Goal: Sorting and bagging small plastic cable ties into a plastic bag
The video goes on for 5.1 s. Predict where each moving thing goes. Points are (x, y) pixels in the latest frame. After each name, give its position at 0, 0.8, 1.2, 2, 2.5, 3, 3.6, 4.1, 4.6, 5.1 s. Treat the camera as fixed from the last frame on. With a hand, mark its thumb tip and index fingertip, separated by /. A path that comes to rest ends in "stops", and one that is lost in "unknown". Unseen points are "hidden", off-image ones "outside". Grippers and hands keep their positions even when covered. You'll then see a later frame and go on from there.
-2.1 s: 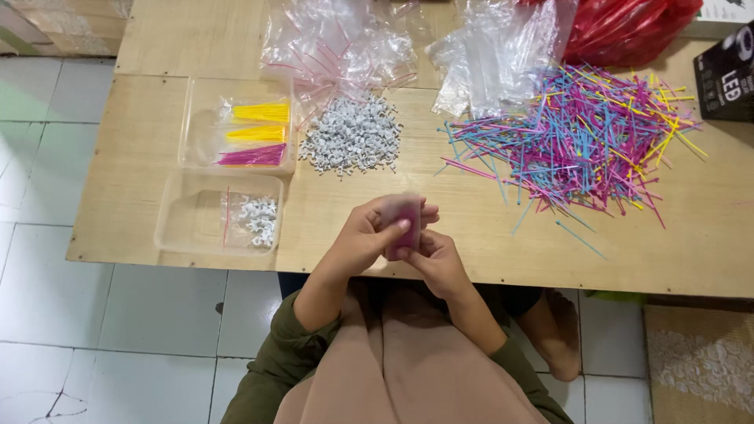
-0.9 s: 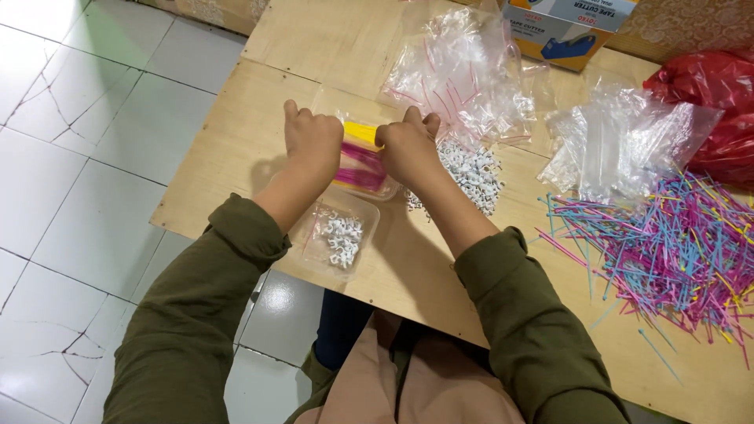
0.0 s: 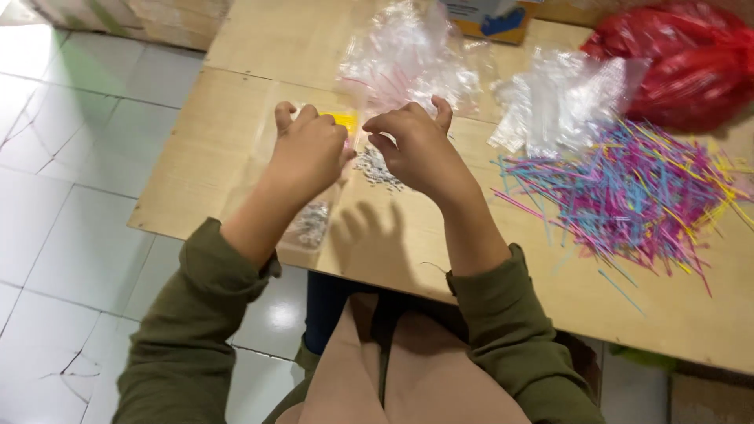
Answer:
left hand: (348, 156)/(337, 146) (527, 224)/(525, 222) (564, 223)/(556, 215) (547, 203)/(545, 197) (515, 202)/(514, 190) (493, 267)/(491, 258) (575, 232)/(588, 214) (568, 209)/(575, 198) (518, 199)/(531, 190) (484, 209)/(484, 209)
right hand: (374, 141)/(368, 134) (584, 235)/(576, 223) (586, 239)/(574, 225) (581, 231)/(578, 214) (600, 225)/(608, 207) (516, 268)/(516, 259) (601, 224)/(596, 213) (608, 217)/(616, 217) (555, 227)/(557, 223) (512, 240)/(517, 232)

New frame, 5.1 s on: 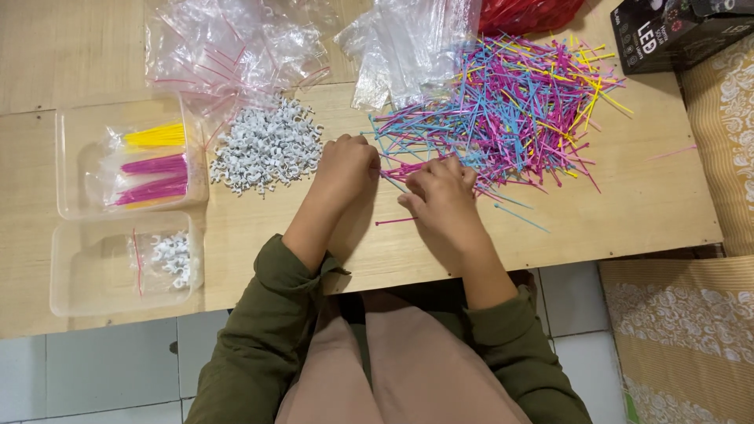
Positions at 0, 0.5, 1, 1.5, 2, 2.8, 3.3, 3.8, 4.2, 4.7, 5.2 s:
magenta cable tie: hidden hidden hidden (397, 182) (391, 183) (412, 220) (404, 220) stops
magenta cable tie: hidden hidden hidden hidden hidden (421, 173) (415, 181) (395, 232) (402, 233) stops
magenta cable tie: hidden hidden hidden (374, 181) (374, 181) (374, 181) (374, 181) (374, 181) (366, 183) (354, 205) (403, 227)
left hand: (373, 171)/(374, 172) (370, 170)/(370, 160) (383, 177)/(381, 167) (381, 178)/(378, 175) (364, 184)/(361, 178) (402, 215)/(401, 205) (401, 187)/(398, 177) (383, 238)/(379, 237) (354, 205)/(352, 192) (356, 207)/(347, 203) (388, 241)/(385, 231)
right hand: (404, 197)/(407, 187) (405, 187)/(412, 185) (500, 156)/(499, 149) (412, 187)/(412, 170) (413, 192)/(419, 162) (423, 200)/(419, 191) (422, 182)/(418, 168) (407, 231)/(406, 231) (395, 208)/(389, 197) (374, 210)/(366, 193) (411, 229)/(412, 222)

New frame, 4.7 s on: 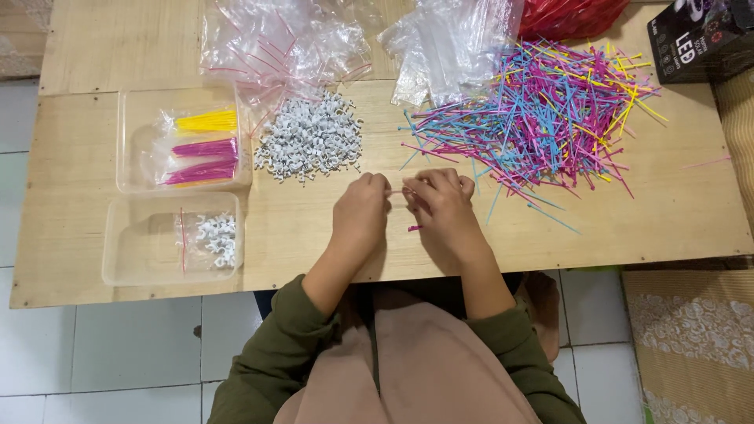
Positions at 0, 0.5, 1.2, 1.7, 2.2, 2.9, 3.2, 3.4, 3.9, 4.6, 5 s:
magenta cable tie: (397, 192) (440, 218) (447, 219) (447, 219) (447, 219) hidden hidden hidden hidden hidden hidden
magenta cable tie: hidden hidden (448, 148) (446, 149) (434, 179) (441, 219) (441, 219) (441, 219) (441, 219) hidden hidden
magenta cable tie: hidden hidden hidden hidden hidden hidden (447, 149) (452, 147) (456, 148) (438, 214) hidden
left hand: (391, 198)/(383, 194) (421, 233)/(418, 223) (442, 151)/(441, 140) (436, 144)/(439, 133) (412, 180)/(411, 182) (436, 158)/(437, 152) (436, 156)/(434, 148) (438, 152)/(441, 134) (447, 145)/(448, 132) (420, 214)/(421, 206) (440, 150)/(438, 146)
right hand: (410, 201)/(403, 185) (445, 222)/(446, 214) (451, 159)/(453, 148) (450, 154)/(449, 147) (451, 182)/(451, 178) (450, 161)/(448, 152) (452, 150)/(455, 149) (465, 146)/(468, 145) (472, 148)/(472, 145) (454, 215)/(452, 209) (469, 166)/(459, 156)

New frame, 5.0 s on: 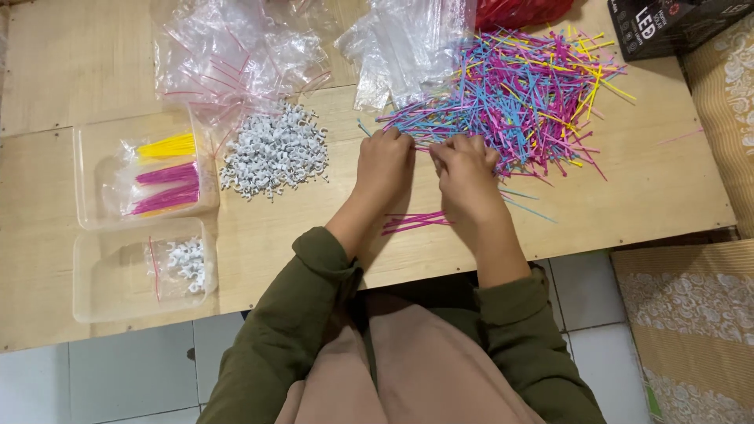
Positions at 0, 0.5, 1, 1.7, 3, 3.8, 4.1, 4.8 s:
magenta cable tie: (422, 150) (417, 151) (403, 219) (411, 216) hidden hidden hidden hidden
magenta cable tie: hidden hidden hidden hidden hidden hidden (484, 157) (429, 209)
left hand: (410, 151)/(408, 148) (397, 154)/(391, 152) (390, 221)/(383, 220) (378, 150)/(372, 148) (407, 151)/(405, 151) (489, 137)/(481, 136) (466, 150)/(456, 145) (417, 212)/(418, 211)
right hand: (440, 165)/(430, 156) (425, 158)/(427, 136) (415, 226)/(414, 219) (416, 179)/(413, 176) (455, 153)/(446, 143) (508, 145)/(499, 138) (503, 145)/(501, 135) (440, 209)/(442, 198)

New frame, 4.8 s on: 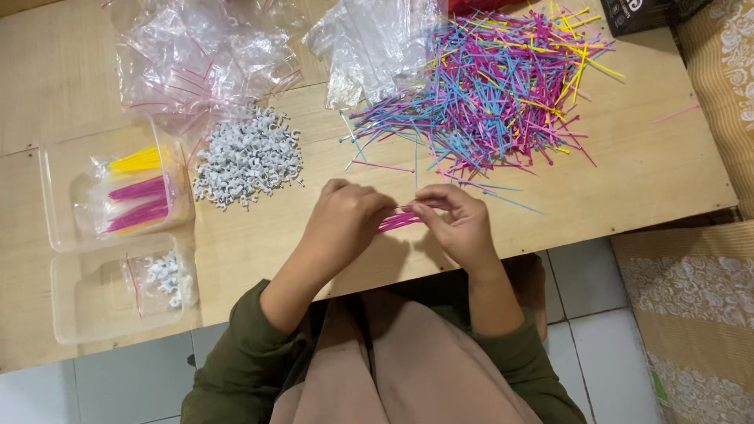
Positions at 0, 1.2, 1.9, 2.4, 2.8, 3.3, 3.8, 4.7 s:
magenta cable tie: hidden hidden hidden (405, 145) (399, 151) (392, 193) (411, 216) hidden
left hand: (391, 212)/(392, 211) (433, 149)/(432, 133) (414, 143)/(412, 129) (388, 149)/(385, 145) (384, 145)/(379, 140) (376, 199)/(378, 196) (401, 206)/(398, 201) (469, 156)/(467, 156)
right hand: (413, 209)/(415, 196) (453, 108)/(455, 108) (486, 98)/(481, 97) (454, 119)/(455, 110) (408, 151)/(407, 144) (407, 186)/(408, 186) (446, 197)/(446, 192) (482, 169)/(477, 163)

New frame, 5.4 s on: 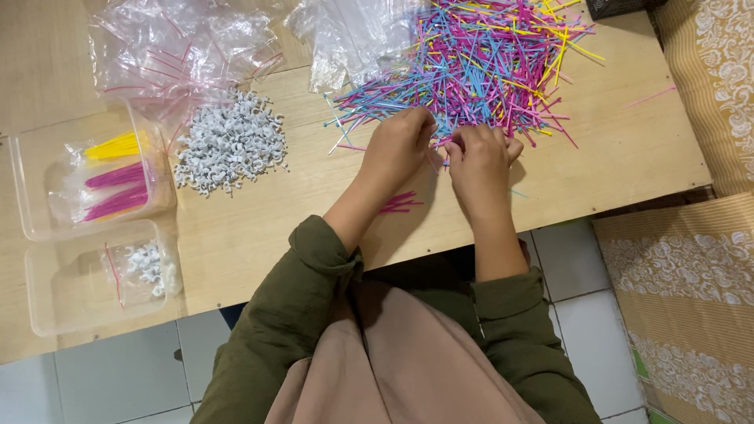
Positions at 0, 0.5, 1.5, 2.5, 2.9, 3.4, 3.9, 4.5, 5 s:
pink cable tie: (439, 144) (434, 144) (378, 177) hidden hidden hidden hidden hidden hidden
left hand: (431, 128)/(429, 127) (430, 121)/(429, 116) (405, 224)/(407, 220) (413, 185)/(411, 172) (511, 135)/(510, 105) (520, 106)/(510, 94) (502, 96)/(507, 80) (348, 128)/(342, 115) (385, 143)/(383, 140)
right hand: (445, 148)/(453, 141) (442, 143)/(444, 146) (402, 195)/(399, 178) (456, 165)/(455, 162) (538, 112)/(535, 106) (524, 100)/(522, 98) (519, 88)/(509, 81) (435, 135)/(425, 125) (410, 152)/(398, 153)

